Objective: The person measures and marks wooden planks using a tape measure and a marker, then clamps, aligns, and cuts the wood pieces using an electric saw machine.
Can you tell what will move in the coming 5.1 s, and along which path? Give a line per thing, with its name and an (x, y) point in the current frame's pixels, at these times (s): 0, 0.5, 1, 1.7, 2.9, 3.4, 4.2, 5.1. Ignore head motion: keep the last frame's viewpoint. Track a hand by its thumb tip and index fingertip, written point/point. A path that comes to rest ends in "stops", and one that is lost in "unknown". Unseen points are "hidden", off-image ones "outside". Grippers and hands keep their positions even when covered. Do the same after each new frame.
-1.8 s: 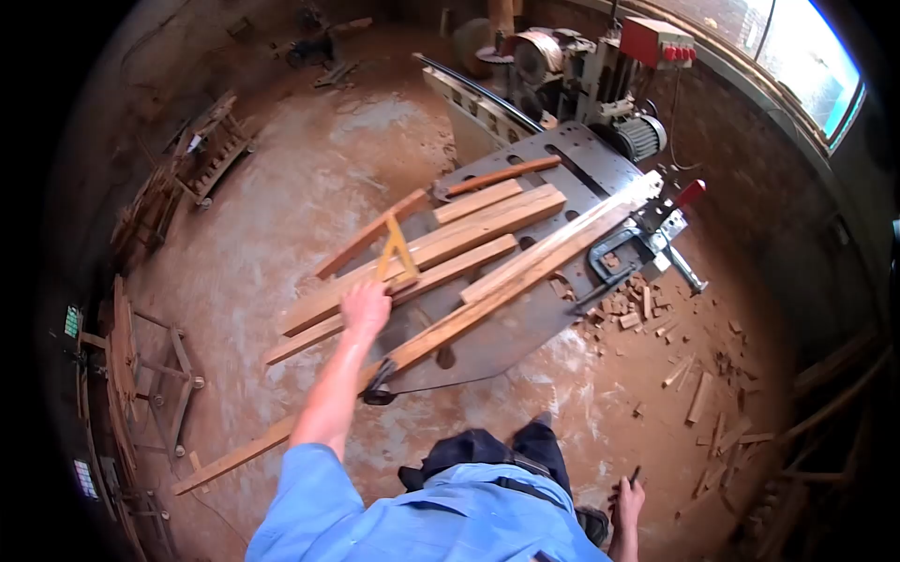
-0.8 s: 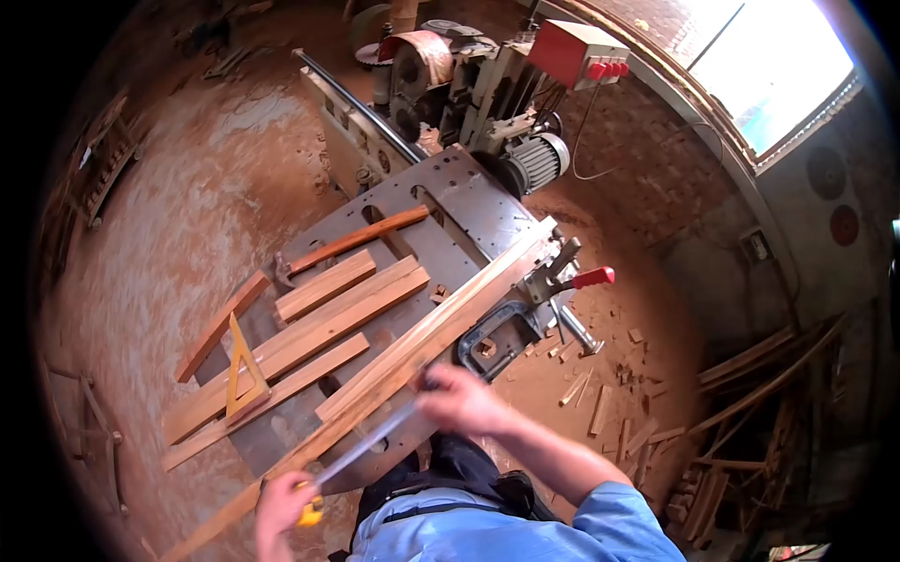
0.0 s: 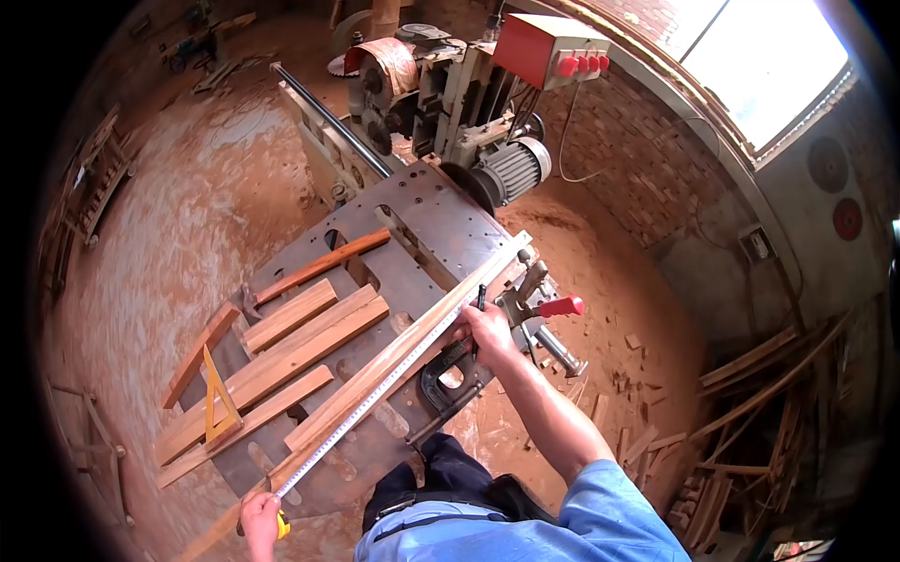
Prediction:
yellow tape measure: (280, 525) (284, 501) (280, 493) (263, 474) (264, 472) (264, 473) (278, 492) (286, 470)
black marker: (481, 299) (477, 298) (470, 349) (383, 413) (353, 430) (353, 431) (365, 430) (352, 432)
left hand: (274, 501)/(273, 503) (278, 479)/(276, 478) (275, 470)/(274, 469) (275, 465)/(274, 463) (273, 465)/(272, 462) (274, 465)/(273, 463) (282, 465)/(285, 462) (291, 438)/(290, 441)
right hand: (463, 304)/(461, 311) (460, 299)/(458, 308) (469, 302)/(457, 318) (364, 420)/(371, 417) (339, 437)/(334, 425) (340, 436)/(334, 424) (346, 437)/(342, 426) (335, 435)/(332, 423)

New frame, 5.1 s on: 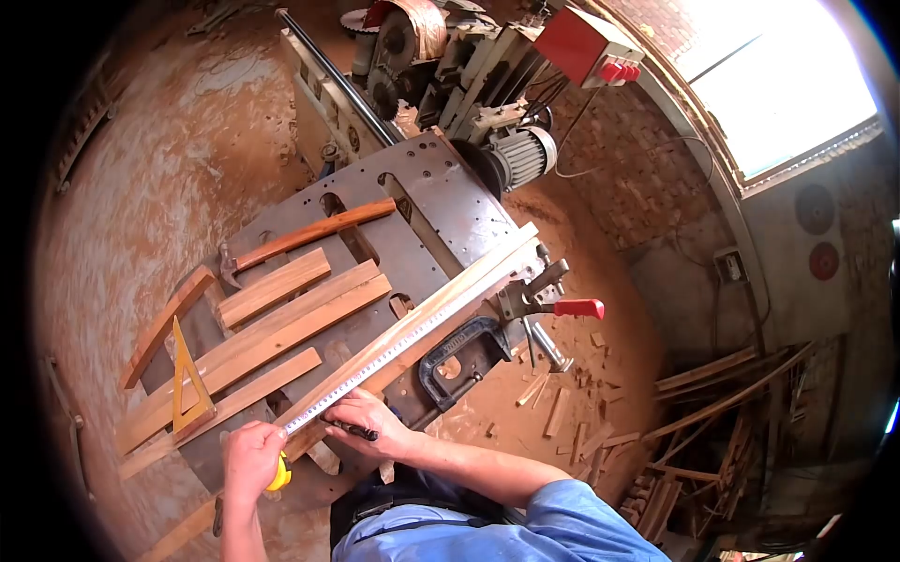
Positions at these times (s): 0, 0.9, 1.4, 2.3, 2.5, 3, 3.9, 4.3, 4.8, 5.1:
yellow tape measure: (277, 473) (213, 476) (205, 460) (195, 461) stops
short reddish wood strip: (166, 323) (166, 323) (166, 323) (164, 320) (137, 317) (261, 435) (271, 432) (245, 446) (242, 452) (254, 452)
left hand: (280, 435)/(278, 438) (187, 450)/(194, 452) (198, 449)/(188, 448) (160, 333)/(156, 320) (134, 339)/(126, 325) (265, 466)/(257, 454) (273, 459)/(267, 428) (248, 469)/(237, 446) (246, 467)/(236, 447) (258, 464)/(248, 444)

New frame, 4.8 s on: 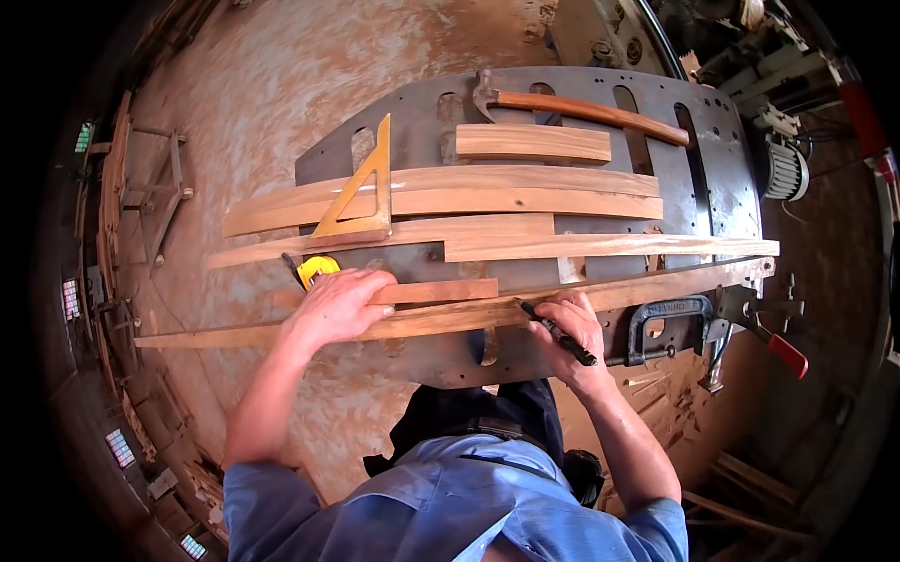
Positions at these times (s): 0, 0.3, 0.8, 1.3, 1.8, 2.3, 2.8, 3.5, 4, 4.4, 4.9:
black marker: (560, 334) (560, 334) (559, 334) (560, 334) (559, 334) (559, 333) (554, 354) (528, 330) stops
short reddish wood strip: (394, 294) (409, 301) (412, 300) (413, 301) (413, 299) (413, 298) (412, 300) (427, 298) (417, 297) (403, 301) (403, 301)
large metal C-clamp: (668, 323) (668, 323) (668, 323) (668, 323) (668, 323) (668, 323) (668, 323) (668, 324) (670, 334) (651, 354) (391, 357)
left hand: (389, 313)/(389, 285) (406, 316)/(407, 289) (418, 314)/(424, 285) (417, 318)/(430, 286) (418, 318)/(432, 286) (418, 318)/(430, 287) (418, 318)/(432, 286) (421, 317)/(436, 290) (425, 314)/(432, 289) (439, 340)/(429, 301) (401, 382)/(409, 370)
right hand: (532, 328)/(539, 311) (532, 327)/(539, 311) (531, 326)/(538, 311) (531, 326)/(538, 311) (531, 327)/(538, 311) (531, 326)/(538, 311) (538, 342)/(533, 355) (632, 365)/(630, 367) (638, 363)/(630, 368) (643, 405)/(612, 434) (451, 394)/(448, 406)

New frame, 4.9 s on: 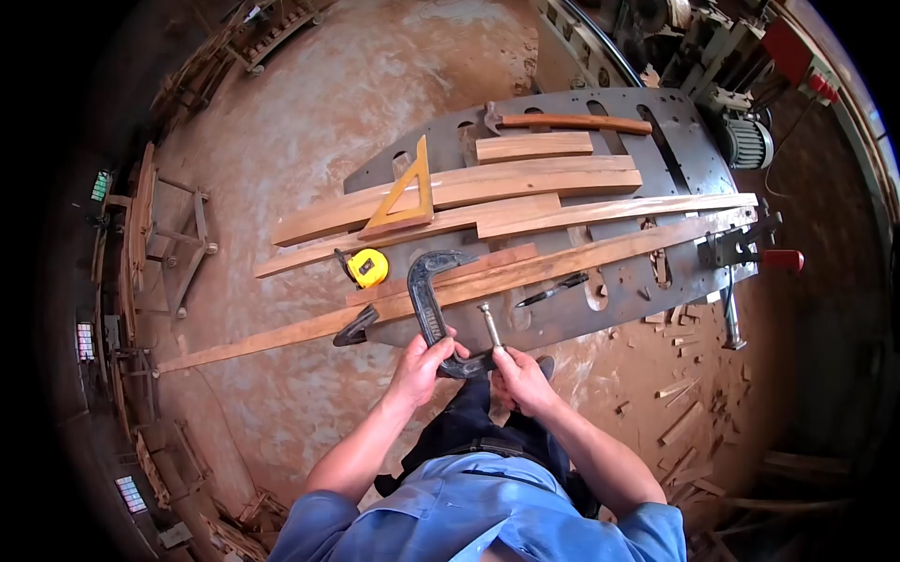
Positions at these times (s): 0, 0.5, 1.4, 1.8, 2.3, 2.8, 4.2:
long pale wooden plank: (622, 208) (622, 208) (622, 208) (622, 208) (622, 208) (636, 207) (667, 223)
left hand: (448, 340)/(454, 331) (436, 327)/(442, 325) (436, 325)/(440, 323) (435, 324)/(439, 322) (437, 325)/(442, 322) (435, 328)/(436, 322) (652, 226)/(646, 204)
right hand: (494, 347)/(492, 365) (477, 375)/(481, 369) (480, 407)/(494, 387) (483, 395)/(482, 396) (507, 387)/(495, 397) (609, 212)/(609, 208) (791, 184)/(792, 182)

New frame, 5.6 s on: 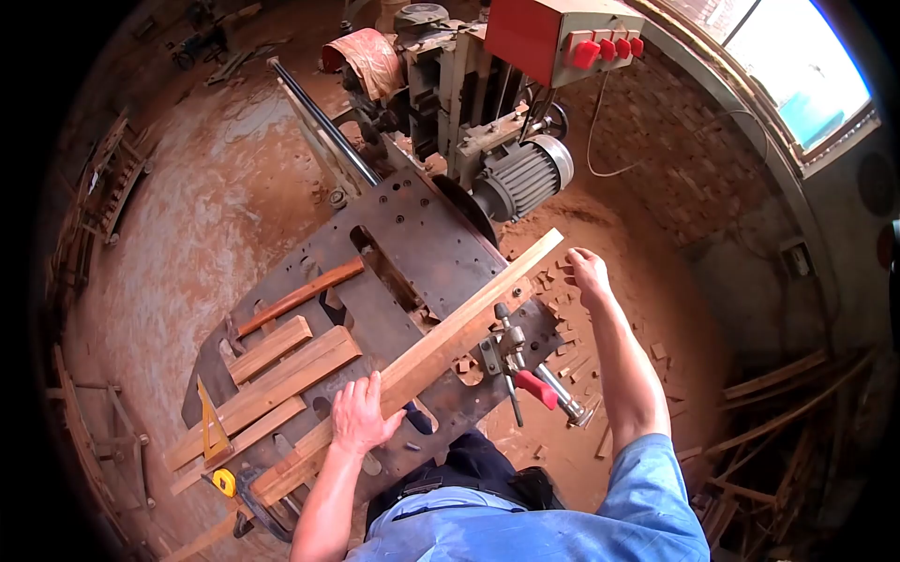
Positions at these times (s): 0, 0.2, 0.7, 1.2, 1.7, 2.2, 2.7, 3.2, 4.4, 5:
yellow tape measure: (224, 482) (224, 482) (224, 482) (224, 482) (224, 482) (224, 482) (224, 482) (226, 480) (362, 510) (399, 448)
long pale wooden plank: (429, 344) (428, 338) (420, 325) (413, 322) (431, 343) (398, 355) (377, 397) (390, 410) stops
left hand: (399, 416)/(375, 374) (397, 415)/(375, 373) (397, 411)/(373, 373) (399, 411)/(373, 375) (403, 368)/(397, 365) (357, 406)/(339, 398) (296, 483)/(278, 468) (225, 469)/(222, 481) (304, 530)/(300, 519) (225, 524)/(222, 518)
right hand: (568, 249)/(565, 250) (580, 263)/(576, 264) (593, 309)/(587, 309) (615, 352)/(608, 357) (574, 371)/(570, 377) (661, 325)/(653, 328) (639, 371)/(618, 344) (411, 476)/(396, 472) (366, 540)/(343, 498) (433, 425)/(434, 420)

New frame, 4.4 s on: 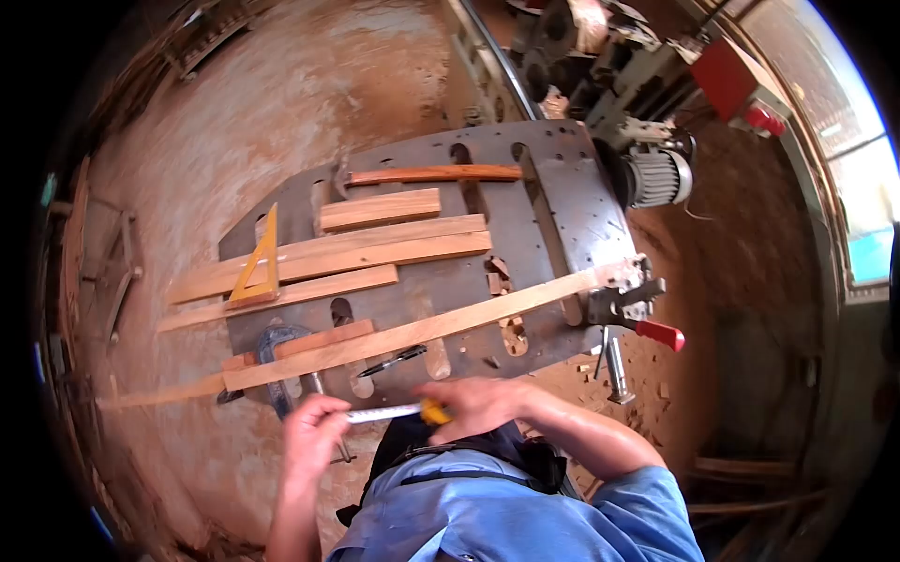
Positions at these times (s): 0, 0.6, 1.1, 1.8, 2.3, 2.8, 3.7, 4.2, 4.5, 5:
yellow tape measure: (435, 410) (540, 346) (564, 304) (571, 288) (568, 289) (570, 294) (374, 398) (225, 329) (240, 324) (238, 330)
long pale wooden plank: (429, 327) (429, 327) (429, 327) (429, 327) (429, 327) (429, 327) (441, 328) (436, 337) (448, 347) (441, 319)
left hand: (342, 417)/(343, 403) (219, 383)/(217, 375) (225, 381)/(223, 371) (219, 378)/(218, 369) (219, 379)/(221, 371) (224, 382)/(227, 381) (241, 387)/(246, 381) (237, 332)/(225, 313) (252, 322)/(235, 319) (261, 363)/(241, 319)
right hand: (437, 445)/(415, 391) (547, 343)/(548, 340) (550, 307)/(555, 303) (561, 285)/(575, 290) (565, 281)/(574, 288) (551, 295)/(563, 294) (345, 362)/(356, 352) (332, 363)/(323, 325) (356, 368)/(349, 332) (357, 355)/(357, 327)

